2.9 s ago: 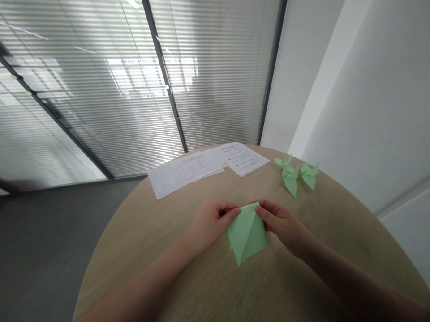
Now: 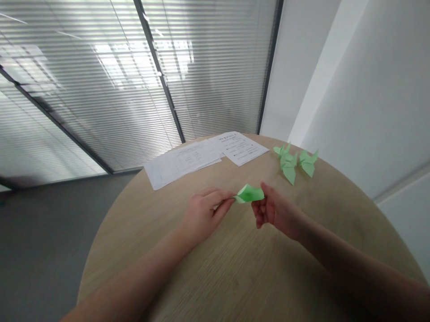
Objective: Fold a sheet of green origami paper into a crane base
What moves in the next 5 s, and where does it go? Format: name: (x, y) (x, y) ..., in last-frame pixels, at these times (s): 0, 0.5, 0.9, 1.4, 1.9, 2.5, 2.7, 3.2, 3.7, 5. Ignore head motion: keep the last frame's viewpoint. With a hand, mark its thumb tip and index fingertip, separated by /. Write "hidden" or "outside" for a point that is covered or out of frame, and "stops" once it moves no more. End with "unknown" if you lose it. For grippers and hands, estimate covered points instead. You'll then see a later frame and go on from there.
green origami paper sheet: (249, 194) (244, 202) (240, 208) (247, 210) (252, 209) (253, 210) (255, 209) (257, 210) (249, 203) (250, 206)
left hand: (232, 200)/(237, 197) (235, 200)/(235, 190) (230, 201)/(235, 186) (233, 201)/(233, 193) (233, 198)/(232, 194) (237, 199)/(231, 188) (238, 199)/(237, 190) (238, 199)/(241, 195) (230, 190)/(232, 192) (228, 189)/(228, 195)
right hand: (256, 183)/(251, 202) (246, 206)/(245, 191) (246, 210)/(240, 196) (252, 198)/(248, 188) (255, 191)/(251, 184) (252, 201)/(254, 185) (253, 203)/(258, 183) (255, 207)/(261, 192) (247, 204)/(250, 190) (258, 190)/(258, 195)

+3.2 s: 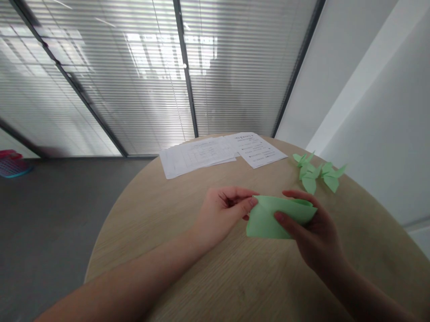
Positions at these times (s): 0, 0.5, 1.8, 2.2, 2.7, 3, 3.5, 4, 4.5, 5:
green origami paper sheet: (277, 217) (267, 208) (269, 212) (262, 202) (253, 238) (254, 244) (262, 254) (262, 255) (271, 259) (270, 239)
left hand: (259, 203)/(261, 199) (247, 191)/(248, 193) (245, 189)/(244, 195) (245, 196)/(246, 198) (264, 284)/(259, 285) (274, 303)/(262, 293) (255, 257)/(254, 239) (247, 262)/(246, 251) (256, 270)/(253, 262) (256, 230)/(261, 235)
right hand: (274, 214)/(281, 199) (264, 209)/(267, 195) (281, 196)/(278, 201) (278, 204)/(280, 206) (286, 220)/(268, 217) (266, 245)/(254, 236) (266, 238)/(254, 234) (270, 234)/(250, 224) (268, 239)/(261, 225) (272, 224)/(278, 217)

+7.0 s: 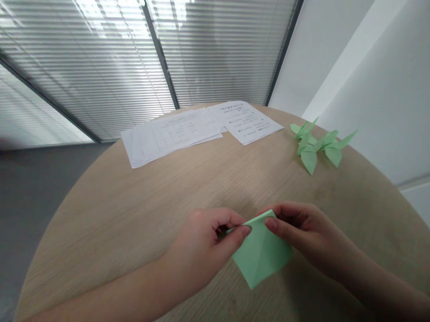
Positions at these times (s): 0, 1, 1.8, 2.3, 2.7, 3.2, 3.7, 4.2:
green origami paper sheet: (261, 249) (249, 278) (240, 284) (251, 277) (251, 284) (259, 259) (264, 259) (264, 249)
left hand: (248, 230)/(248, 243) (256, 251)/(258, 256) (249, 263)/(246, 271) (256, 239)/(253, 246) (253, 246)/(256, 260) (251, 228)/(242, 247) (249, 222)/(237, 240) (245, 218)/(237, 231)
right hand: (260, 223)/(257, 232) (258, 257)/(253, 264) (258, 267)/(258, 283) (256, 250)/(263, 267) (258, 255)/(262, 269) (259, 221)/(257, 228) (255, 215)/(266, 225) (257, 207)/(264, 218)

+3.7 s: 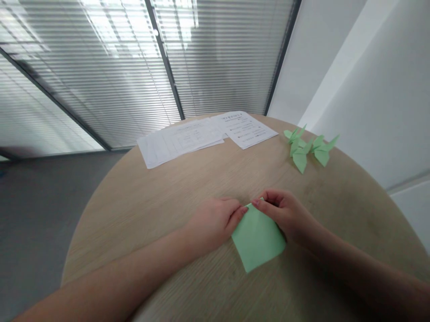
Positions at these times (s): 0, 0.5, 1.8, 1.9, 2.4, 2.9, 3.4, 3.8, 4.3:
green origami paper sheet: (257, 237) (258, 232) (248, 239) (247, 239) (247, 238) (248, 239) (249, 239) (246, 238) (244, 239)
left hand: (245, 208)/(235, 224) (242, 206)/(236, 219) (235, 222)/(248, 209) (236, 221)/(250, 210) (239, 222)/(250, 209) (243, 233)/(249, 208) (240, 236)/(248, 208) stops
right hand: (250, 202)/(260, 212) (252, 197)/(259, 207) (258, 222)/(252, 223) (259, 221)/(251, 222) (260, 224)/(250, 218) (265, 246)/(254, 236) (260, 223)/(252, 220) (271, 220)/(254, 223) (257, 223)/(244, 214)

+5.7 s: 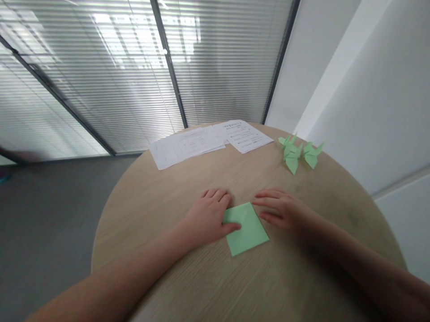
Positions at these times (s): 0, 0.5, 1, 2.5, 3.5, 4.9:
green origami paper sheet: (245, 228) (245, 225) (242, 221) (247, 207) (247, 214) (241, 216)
left hand: (239, 227)/(233, 199) (237, 219)/(243, 206) (225, 213)/(215, 212) (230, 194)/(232, 186) (228, 200)/(231, 192) (226, 205)/(232, 207)
right hand: (261, 213)/(252, 206) (257, 218)/(246, 202) (256, 220)/(252, 205) (257, 199)/(259, 213) (254, 200)/(266, 214) (249, 217)/(239, 210)

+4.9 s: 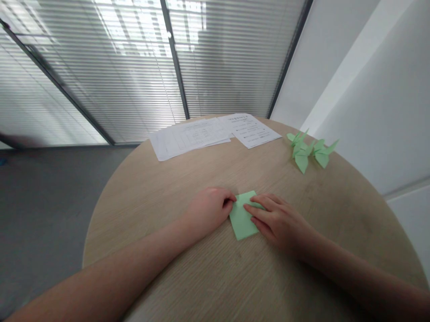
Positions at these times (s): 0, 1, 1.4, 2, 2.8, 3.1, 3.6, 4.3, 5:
green origami paper sheet: (246, 215) (247, 214) (247, 215) (247, 214) (247, 215) (247, 216) (248, 217) (249, 217) (249, 223)
left hand: (230, 202)/(236, 204) (229, 204)/(234, 208) (229, 205)/(233, 208) (229, 205)/(232, 209) (243, 214)/(250, 206) (244, 215)/(251, 207) (245, 211)/(249, 207) (243, 207)/(253, 190) (249, 216)/(261, 204)
right hand: (254, 216)/(243, 207) (256, 213)/(244, 198) (258, 206)/(252, 194) (260, 209)/(255, 201) (263, 209)/(256, 204) (263, 216)/(254, 215) (265, 214)/(263, 215) (286, 230)/(277, 236) (271, 225)/(280, 226)

